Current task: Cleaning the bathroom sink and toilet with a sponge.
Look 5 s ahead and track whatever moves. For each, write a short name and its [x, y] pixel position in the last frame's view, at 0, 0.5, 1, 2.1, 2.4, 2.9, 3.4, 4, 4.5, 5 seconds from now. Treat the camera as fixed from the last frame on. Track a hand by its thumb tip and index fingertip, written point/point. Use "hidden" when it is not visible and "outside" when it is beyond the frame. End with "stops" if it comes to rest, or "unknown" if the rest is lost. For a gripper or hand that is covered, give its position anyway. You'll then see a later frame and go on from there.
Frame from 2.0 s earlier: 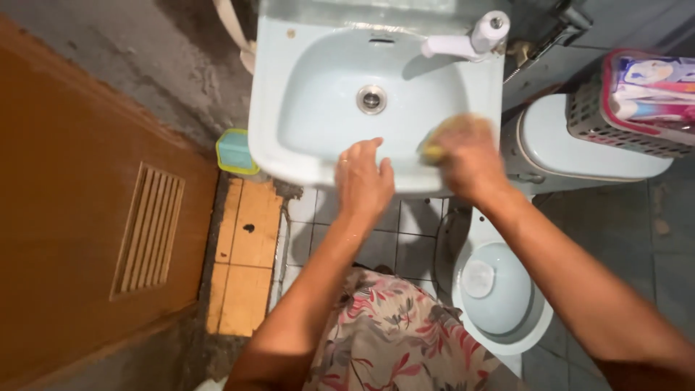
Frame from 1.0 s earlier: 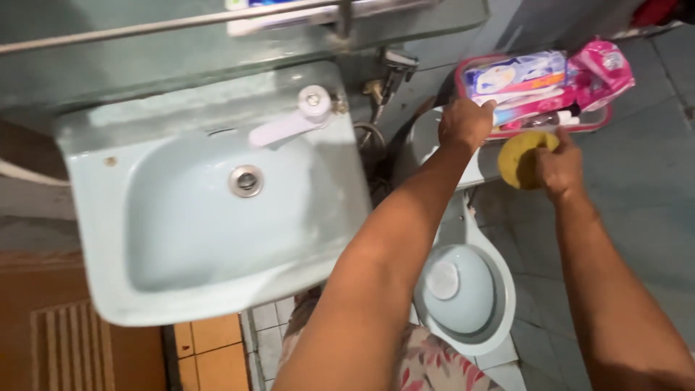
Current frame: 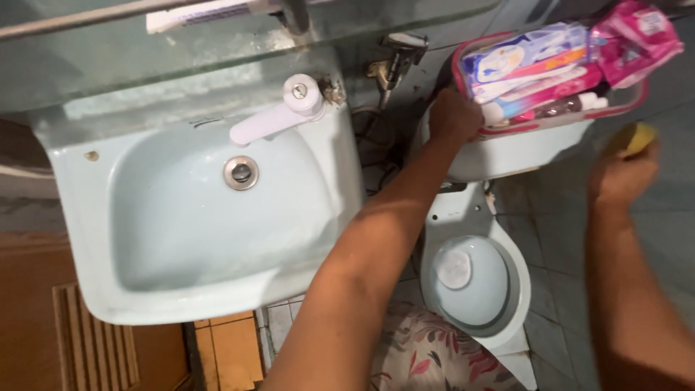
round yellow sponge: [632, 141] [481, 163] [566, 163] [417, 127] [370, 115] [397, 135] [416, 166] [248, 289] [254, 251] [159, 285]
pink-rimmed basket of toiletries: [551, 80] [560, 78] [557, 79] [495, 100] stops
left hand: [474, 105]/[461, 104] [485, 104]/[462, 105] [486, 105]/[471, 110] [429, 124]/[421, 118] [365, 153]/[365, 140] [324, 196]/[326, 181] [307, 204]/[308, 191] [212, 257]/[214, 232] [100, 295]/[105, 274] [95, 316]/[60, 300]
right hand: [626, 140]/[629, 128] [461, 178]/[467, 148] [538, 145]/[559, 122] [388, 172]/[387, 151] [353, 119]/[359, 101] [402, 153]/[395, 128] [425, 164]/[424, 147] [265, 323]/[232, 290] [256, 273]/[257, 251] [149, 289]/[166, 279]

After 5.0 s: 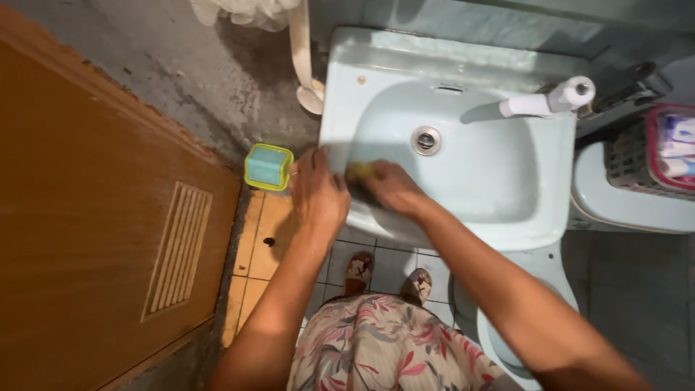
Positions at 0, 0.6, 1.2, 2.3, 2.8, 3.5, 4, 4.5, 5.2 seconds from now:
round yellow sponge: [363, 177] [439, 127] [451, 166] [544, 145] [593, 61] [506, 50] [566, 60] [579, 106] [575, 118]
round metal drain stopper: [426, 140] [426, 140] [426, 140] [426, 140] [426, 140] [426, 140] [426, 140] [426, 140] [433, 127]
left hand: [335, 176]/[322, 148] [328, 186]/[316, 150] [346, 178]/[338, 146] [540, 161]/[547, 146] [579, 87]/[573, 59] [486, 59]/[494, 34] [547, 71]/[538, 73] [527, 87]/[529, 81] [432, 137]/[434, 134]
right hand: [363, 176]/[362, 176] [430, 137]/[438, 135] [464, 167]/[461, 159] [555, 152]/[535, 154] [608, 80]/[614, 47] [507, 62]/[513, 54] [588, 58]/[582, 52] [590, 113]/[588, 107] [555, 141]/[566, 118]

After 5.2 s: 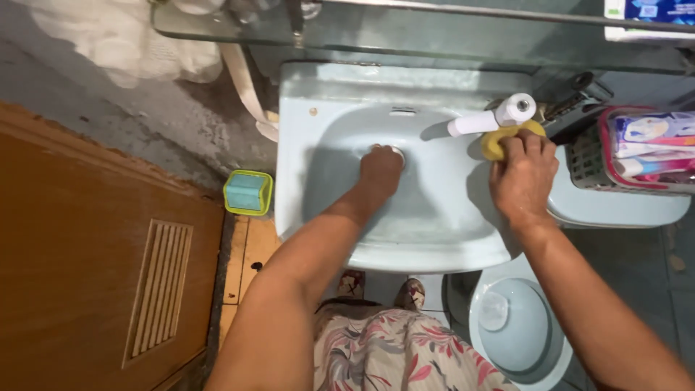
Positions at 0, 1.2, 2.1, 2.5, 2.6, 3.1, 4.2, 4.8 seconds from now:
round yellow sponge: [510, 140] [481, 243] [250, 224] [253, 171] [257, 163] [277, 127] [478, 71] [318, 90]
round metal drain stopper: [389, 157] [397, 163] [371, 174] stops
left hand: [388, 168]/[390, 164] [389, 170]/[388, 165] [209, 215]/[245, 202] [224, 193]/[257, 183] [225, 189]/[257, 178] [249, 152]/[272, 149] [237, 144]/[262, 148] [239, 139]/[263, 136]
right hand: [498, 163]/[502, 141] [487, 266]/[482, 236] [262, 257]/[242, 252] [261, 202]/[241, 189] [272, 183]/[249, 173] [306, 133]/[271, 117] [467, 79]/[494, 66] [330, 112]/[321, 87]

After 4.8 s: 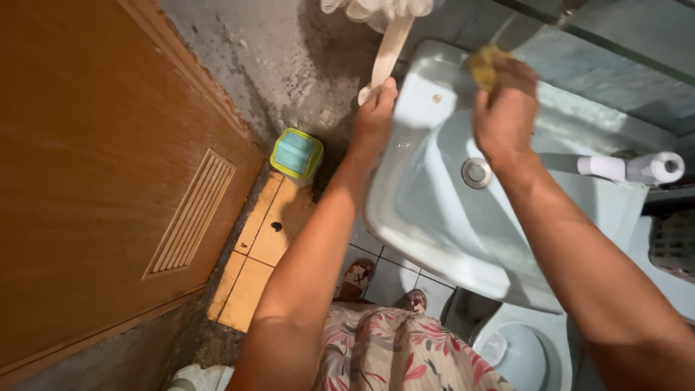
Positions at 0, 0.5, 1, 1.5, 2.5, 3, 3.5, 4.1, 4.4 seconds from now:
round yellow sponge: [490, 66] [391, 102] [376, 135] [376, 213] [584, 283] [634, 234] [631, 222] [656, 154] [618, 178]
left hand: [389, 82]/[400, 90] [359, 88]/[386, 99] [341, 136]/[366, 149] [352, 188]/[347, 182] [503, 261]/[506, 245] [543, 274]/[540, 252] [559, 277]/[553, 254] [557, 266]/[548, 249] [597, 167]/[597, 151]
right hand: [488, 92]/[496, 64] [400, 103]/[401, 94] [357, 180]/[363, 179] [375, 260]/[372, 253] [601, 322]/[573, 299] [633, 269]/[627, 241] [622, 222]/[616, 219] [652, 155]/[654, 143] [599, 200]/[594, 185]

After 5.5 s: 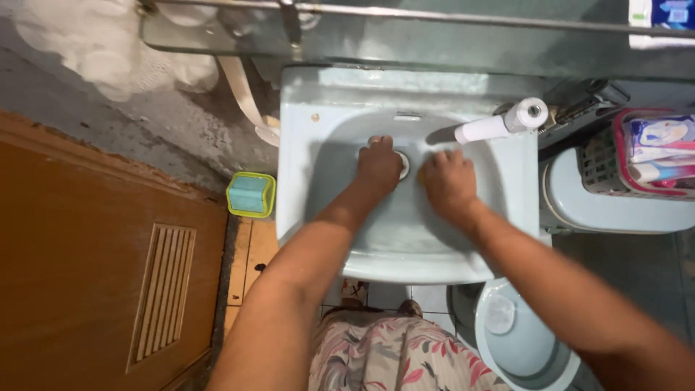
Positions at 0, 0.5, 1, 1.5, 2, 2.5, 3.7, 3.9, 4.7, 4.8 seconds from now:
round yellow sponge: [428, 172] hidden hidden hidden [452, 206] [478, 213] [354, 261] [451, 296] [534, 265] [501, 290]
left hand: [394, 167]/[393, 163] [380, 162]/[376, 163] [433, 127]/[433, 110] [585, 142]/[595, 116] [417, 172]/[420, 170] [421, 171]/[418, 168] [577, 151]/[582, 136] [561, 148]/[579, 132] [489, 292]/[483, 268] [486, 302]/[468, 277]
right hand: [430, 178]/[427, 167] [340, 238]/[330, 230] [359, 243]/[356, 235] [459, 234]/[453, 214] [454, 215]/[455, 194] [485, 229]/[486, 203] [392, 297]/[382, 269] [450, 316]/[432, 296] [533, 291]/[530, 255] [492, 323]/[482, 292]

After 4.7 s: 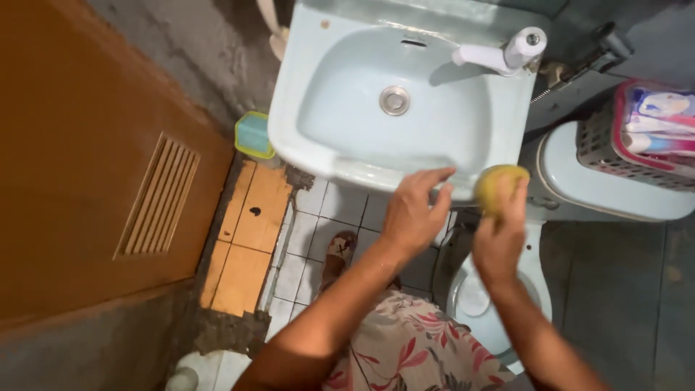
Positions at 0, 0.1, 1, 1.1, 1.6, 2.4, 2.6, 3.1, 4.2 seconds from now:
round yellow sponge: [501, 187] [463, 199] [254, 121] [258, 107] [289, 19] [415, 29] [443, 32] [488, 107] hidden
left hand: [449, 186]/[450, 168] [444, 196]/[435, 179] [245, 141]/[255, 139] [242, 125]/[257, 126] [260, 60]/[275, 65] [334, 59]/[337, 47] [364, 36]/[369, 23] [564, 39]/[567, 12] [488, 144]/[498, 128]
right hand: [493, 213]/[499, 176] [448, 231]/[445, 195] [260, 153]/[243, 137] [256, 132]/[249, 123] [304, 38]/[277, 20] [477, 38]/[491, 30] [448, 51]/[448, 33] [497, 122]/[498, 90] [426, 196]/[445, 160]

